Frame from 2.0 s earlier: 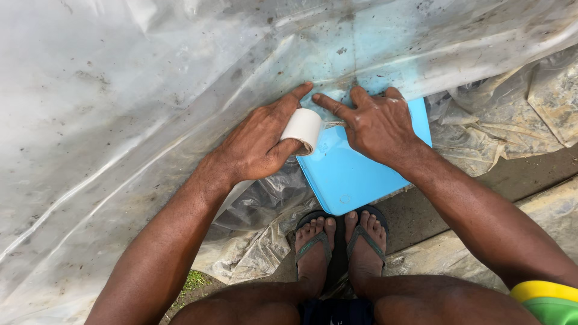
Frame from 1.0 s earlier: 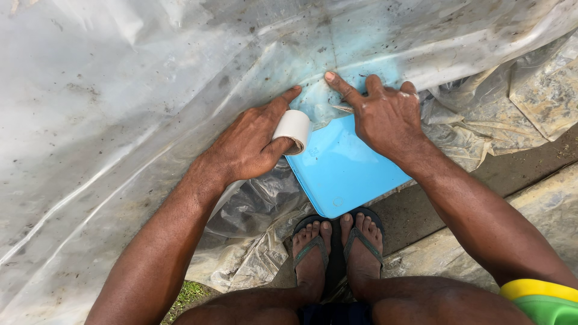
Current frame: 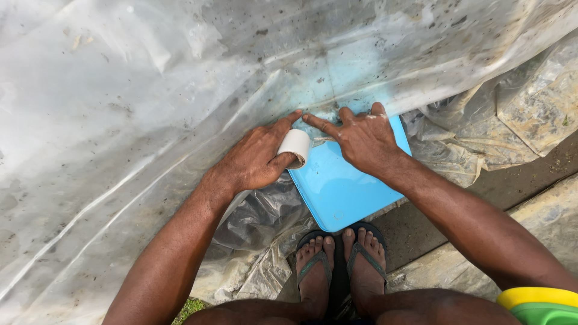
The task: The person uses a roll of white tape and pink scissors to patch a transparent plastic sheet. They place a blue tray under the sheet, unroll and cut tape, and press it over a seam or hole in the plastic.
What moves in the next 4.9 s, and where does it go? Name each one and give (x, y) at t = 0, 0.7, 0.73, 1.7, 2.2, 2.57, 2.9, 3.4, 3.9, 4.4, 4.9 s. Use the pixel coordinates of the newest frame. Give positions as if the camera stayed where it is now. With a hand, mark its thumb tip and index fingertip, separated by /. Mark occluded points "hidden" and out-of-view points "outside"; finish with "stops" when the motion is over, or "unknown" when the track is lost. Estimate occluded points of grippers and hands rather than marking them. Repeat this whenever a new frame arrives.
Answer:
white tape roll: (294, 148) (290, 144) (289, 144) (290, 208) (287, 207) (248, 234) hidden outside (277, 273) (232, 242) (249, 226)
blue plastic tray: (341, 146) (341, 146) (341, 146) (360, 169) (360, 180) (359, 177) (354, 204) (355, 89) outside outside outside
pink-handled scissors: (327, 139) (431, 147) (436, 147) (443, 203) (439, 216) (428, 205) (433, 207) (427, 149) (399, 116) (368, 80) (335, 42)
large transparent plastic sheet: (199, 95) (199, 95) (199, 95) (199, 95) (180, 97) (200, 93) (274, 38) hidden (158, 4) outside outside
left hand: (291, 157)/(295, 114) (289, 152)/(297, 125) (289, 151)/(295, 130) (286, 219)/(286, 182) (283, 218)/(277, 180) (243, 237)/(231, 208) unknown
right hand: (342, 134)/(310, 120) (419, 145)/(423, 135) (417, 148)/(423, 140) (420, 196)/(410, 182) (417, 217)/(410, 185) (407, 215)/(406, 185) (414, 224)/(405, 192) (407, 150)/(404, 117) (395, 60)/(389, 36) (383, 70)/(376, 50) (339, 46)/(328, 29)

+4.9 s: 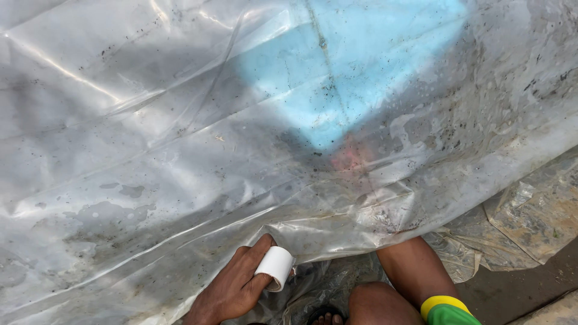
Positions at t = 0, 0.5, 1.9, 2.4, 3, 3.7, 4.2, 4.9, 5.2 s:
white tape roll: (275, 267) (289, 155) (333, 106) (326, 124) (305, 129) (302, 143) (294, 122) (297, 113) (296, 102)
blue plastic tray: (350, 54) (347, 46) (346, 27) (341, 48) (359, 28) (359, 34) stops
pink-handled scissors: (347, 157) (350, 151) hidden hidden hidden (428, 250) (360, 137) (332, 81) (335, 93)
large transparent plastic sheet: (266, 131) (248, 110) stops
left hand: (269, 272)/(274, 254) (284, 156)/(302, 136) (324, 109)/(318, 93) (320, 123)/(311, 112) (298, 132)/(296, 117) (301, 145)/(295, 130) (286, 123)/(290, 109) (289, 117)/(290, 101) (294, 107)/(286, 72)
right hand: (349, 159)/(343, 150) (354, 143)/(347, 136) (361, 141)/(355, 142) (361, 144)/(353, 147) (364, 136)/(355, 142) (427, 219)/(417, 227) (370, 122)/(345, 96) (342, 65)/(320, 54) (348, 80)/(333, 68)

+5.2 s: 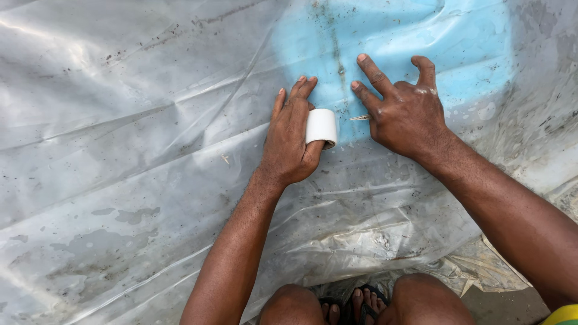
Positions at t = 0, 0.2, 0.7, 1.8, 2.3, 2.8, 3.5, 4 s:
white tape roll: (322, 127) (320, 120) (331, 177) (342, 196) (319, 157) (319, 137) (327, 95) (327, 93)
pink-handled scissors: (361, 118) (399, 107) (390, 180) (387, 177) (395, 139) (389, 108) (369, 56) (363, 54)
left hand: (318, 132)/(312, 94) (328, 125)/(310, 87) (336, 173)/(324, 160) (349, 203)/(337, 199) (330, 154)/(317, 153) (330, 137)/(318, 132) (333, 92)/(322, 91) (335, 90)/(322, 89)
right hand: (377, 106)/(361, 91) (358, 116)/(350, 110) (350, 175)/(351, 177) (358, 186)/(355, 189) (363, 143)/(365, 145) (353, 128)/(360, 119) (348, 73)/(362, 76) (347, 71)/(361, 72)

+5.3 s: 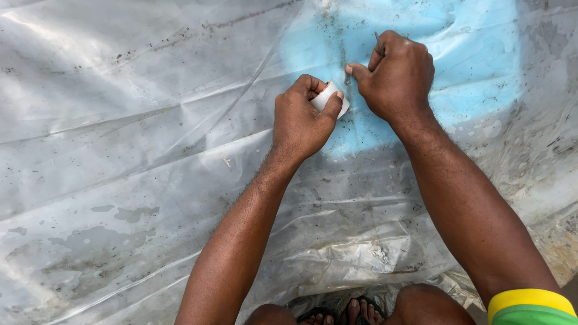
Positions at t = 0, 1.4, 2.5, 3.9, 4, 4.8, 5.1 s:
white tape roll: (331, 99) (328, 101) (326, 104) (324, 103) stops
pink-handled scissors: (379, 43) (382, 50) (421, 260) (397, 174) (386, 159) (366, 130) (364, 126)
left hand: (338, 97)/(326, 95) (334, 98)/(324, 95) (331, 101)/(322, 81) (326, 98)/(321, 82) (326, 97)/(321, 82) (325, 100)/(319, 86) (325, 102)/(320, 87)
right hand: (352, 67)/(377, 70) (353, 73)/(382, 77) (418, 266)/(403, 263) (408, 196)/(391, 178) (397, 180)/(385, 166) (381, 147)/(368, 139) (379, 144)/(367, 137)

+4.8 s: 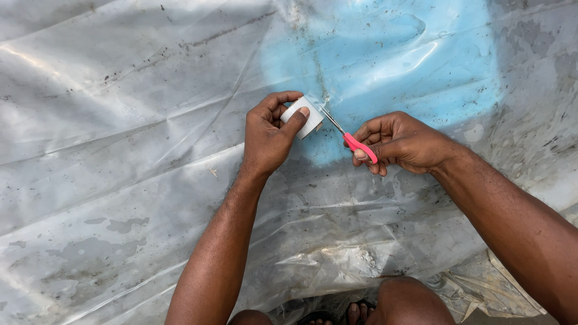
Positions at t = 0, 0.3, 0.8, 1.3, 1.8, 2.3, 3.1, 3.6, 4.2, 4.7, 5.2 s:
white tape roll: (302, 117) (302, 117) (302, 116) (302, 116) (302, 116) (301, 116) (289, 124) (290, 152) (291, 153) (296, 153) (300, 158)
pink-handled scissors: (348, 137) (346, 134) (344, 132) (343, 130) (338, 124) (333, 119) (334, 127) (347, 131) (330, 121) (349, 126) (344, 108)
left hand: (304, 111)/(299, 96) (304, 112)/(300, 97) (302, 112)/(299, 96) (301, 110)/(299, 96) (301, 111)/(300, 96) (299, 110)/(300, 95) (282, 118)/(292, 107) (287, 139)/(291, 80) (288, 140)/(288, 85) (291, 141)/(299, 87) (296, 147)/(307, 95)
right hand: (363, 155)/(351, 147) (360, 151)/(350, 145) (356, 150)/(350, 146) (355, 149)/(349, 145) (348, 142)/(343, 137) (342, 137)/(339, 133) (350, 144)/(338, 134) (350, 127)/(332, 99) (338, 118)/(316, 94) (352, 128)/(335, 101) (353, 109)/(330, 84)

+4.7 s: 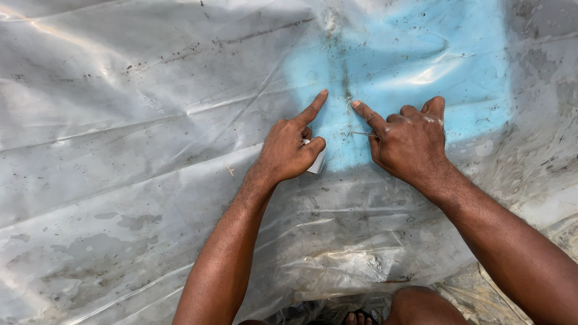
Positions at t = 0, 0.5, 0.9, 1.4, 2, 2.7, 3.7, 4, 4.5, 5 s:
white tape roll: (315, 157) (318, 163) (317, 163) (296, 145) outside outside outside outside outside outside
pink-handled scissors: (367, 135) (363, 116) (360, 116) (405, 58) outside outside outside outside outside outside
left hand: (311, 145)/(322, 93) (315, 151)/(328, 101) (317, 150)/(329, 103) (297, 124)/(307, 76) outside outside outside outside outside outside
right hand: (369, 136)/(355, 109) (372, 119)/(351, 93) (370, 121)/(352, 95) (380, 74)/(373, 63) outside outside outside outside outside outside

